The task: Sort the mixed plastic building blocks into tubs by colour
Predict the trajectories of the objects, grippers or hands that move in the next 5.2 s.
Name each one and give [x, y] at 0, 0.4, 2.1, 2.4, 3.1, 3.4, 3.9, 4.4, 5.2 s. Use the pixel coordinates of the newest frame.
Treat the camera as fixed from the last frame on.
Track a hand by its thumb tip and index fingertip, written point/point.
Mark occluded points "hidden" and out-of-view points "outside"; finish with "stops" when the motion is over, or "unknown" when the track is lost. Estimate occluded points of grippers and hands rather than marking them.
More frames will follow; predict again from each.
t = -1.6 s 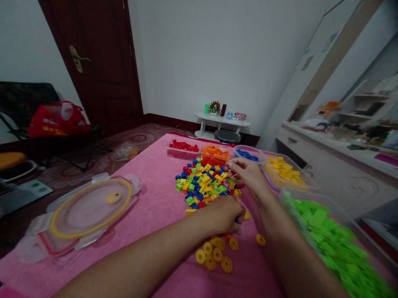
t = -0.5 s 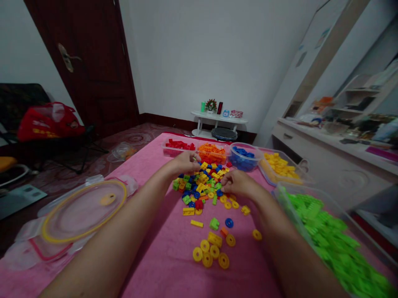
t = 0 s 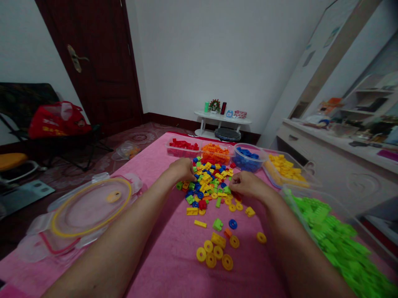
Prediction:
handful of blue blocks: hidden hidden [196, 160] [212, 157] [241, 151] hidden hidden hidden hidden
left hand: [195, 180]/[193, 178] [196, 186]/[195, 179] [196, 150]/[199, 149] [215, 152]/[223, 158] [198, 156]/[201, 155] [199, 173]/[202, 171] [195, 179]/[203, 176] [203, 195]/[207, 190] [205, 162]/[208, 160]
right hand: [232, 188]/[232, 192] [226, 187]/[226, 185] [236, 147]/[225, 151] [215, 164]/[211, 164] [247, 145]/[245, 146] [206, 181]/[203, 174] [219, 182]/[217, 179] [218, 195]/[215, 191] [219, 160]/[219, 165]

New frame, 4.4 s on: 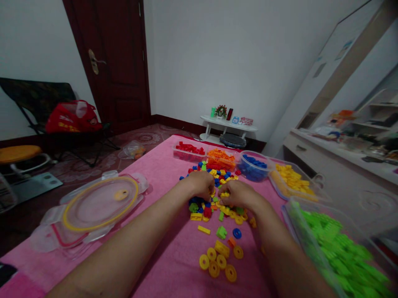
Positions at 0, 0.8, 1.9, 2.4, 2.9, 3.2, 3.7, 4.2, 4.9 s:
handful of yellow bricks: hidden [217, 171] [222, 177] [287, 160] hidden hidden hidden hidden hidden
left hand: [208, 200]/[212, 195] [212, 167]/[215, 166] [224, 153]/[232, 163] [211, 141]/[219, 154] [217, 147]/[221, 156] [220, 164]/[221, 167] [214, 169]/[215, 170] [204, 163]/[204, 166] [209, 178]/[214, 179]
right hand: [223, 202]/[220, 198] [226, 166]/[225, 171] [226, 166]/[215, 169] [293, 155]/[285, 154] [298, 144]/[287, 148] [241, 168]/[239, 167] [248, 203]/[235, 194] [243, 203]/[244, 201] [228, 191]/[227, 190]

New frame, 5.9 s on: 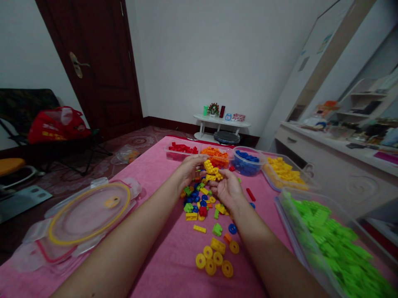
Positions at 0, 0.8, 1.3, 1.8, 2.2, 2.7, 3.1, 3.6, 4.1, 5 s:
handful of yellow bricks: [211, 171] [219, 176] hidden hidden hidden hidden hidden hidden hidden hidden
left hand: [208, 160]/[209, 157] [220, 165]/[222, 163] [215, 157]/[218, 156] [212, 160]/[215, 158] [204, 170]/[206, 169] [205, 194]/[210, 189] [202, 193]/[207, 191] [205, 190]/[205, 191] [203, 191]/[207, 189] [203, 174]/[202, 175]

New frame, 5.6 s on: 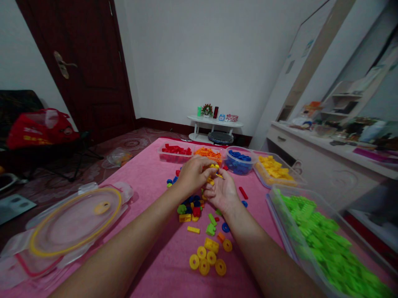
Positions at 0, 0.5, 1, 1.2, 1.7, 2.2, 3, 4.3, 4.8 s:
handful of small yellow blocks: [214, 173] [248, 168] hidden hidden hidden hidden hidden hidden hidden
left hand: [215, 170]/[218, 169] [218, 169]/[221, 164] [215, 176]/[219, 173] [227, 235]/[231, 225] [207, 233]/[212, 226] [203, 213]/[203, 206] [206, 197]/[204, 195] [200, 207]/[202, 208] [201, 208]/[203, 206]
right hand: [216, 169]/[212, 172] [243, 158]/[242, 164] [255, 152]/[251, 156] [233, 161]/[231, 160] [231, 176]/[231, 175] [228, 219]/[221, 199] [220, 189]/[218, 188] [225, 216]/[224, 208] [233, 204]/[233, 204]

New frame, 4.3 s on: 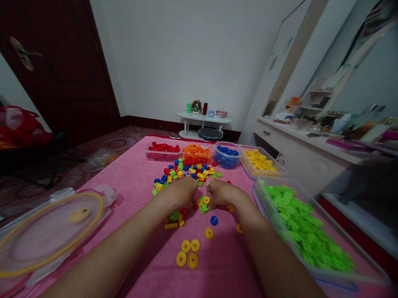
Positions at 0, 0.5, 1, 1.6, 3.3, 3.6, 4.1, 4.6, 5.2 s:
left hand: [188, 203]/[191, 204] [189, 204]/[192, 202] [187, 191]/[192, 193] [191, 213]/[191, 209] [198, 161]/[201, 159] [184, 155]/[186, 153] [178, 168]/[181, 164] [182, 179]/[183, 175] [182, 172]/[183, 173]
right hand: [213, 210]/[213, 202] [221, 198]/[221, 197] [216, 196]/[217, 196] [197, 189]/[200, 193] [279, 133]/[261, 132] [226, 143]/[224, 143] [216, 173]/[214, 173] [203, 180]/[199, 175] [203, 177]/[198, 176]

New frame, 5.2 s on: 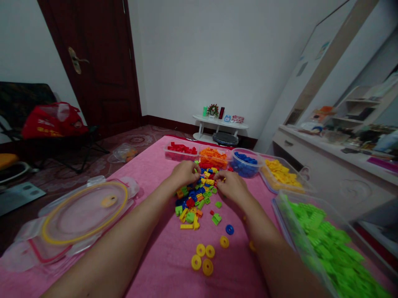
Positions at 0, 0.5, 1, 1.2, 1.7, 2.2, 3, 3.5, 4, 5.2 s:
handful of orange blocks: hidden hidden hidden [196, 179] [200, 179] [205, 179] hidden hidden hidden hidden
pile of mixed colour blocks: [199, 191] [199, 191] [199, 191] [199, 191] [199, 191] [199, 191] [199, 191] [199, 191] [207, 186] [202, 191]
left hand: [199, 175]/[200, 175] [191, 190]/[192, 191] [202, 165]/[201, 168] [203, 160]/[205, 171] [204, 164]/[202, 172] [210, 162]/[214, 177] [206, 132]/[208, 138] [211, 154]/[214, 154] [205, 175]/[205, 165] [202, 169]/[205, 170]
right hand: [220, 183]/[214, 180] [216, 192]/[211, 193] [207, 196]/[202, 196] [214, 183]/[209, 182] [205, 211]/[202, 210] [210, 181]/[208, 179] [260, 146]/[255, 147] [238, 170]/[236, 168] [221, 187]/[220, 172] [218, 171]/[212, 168]

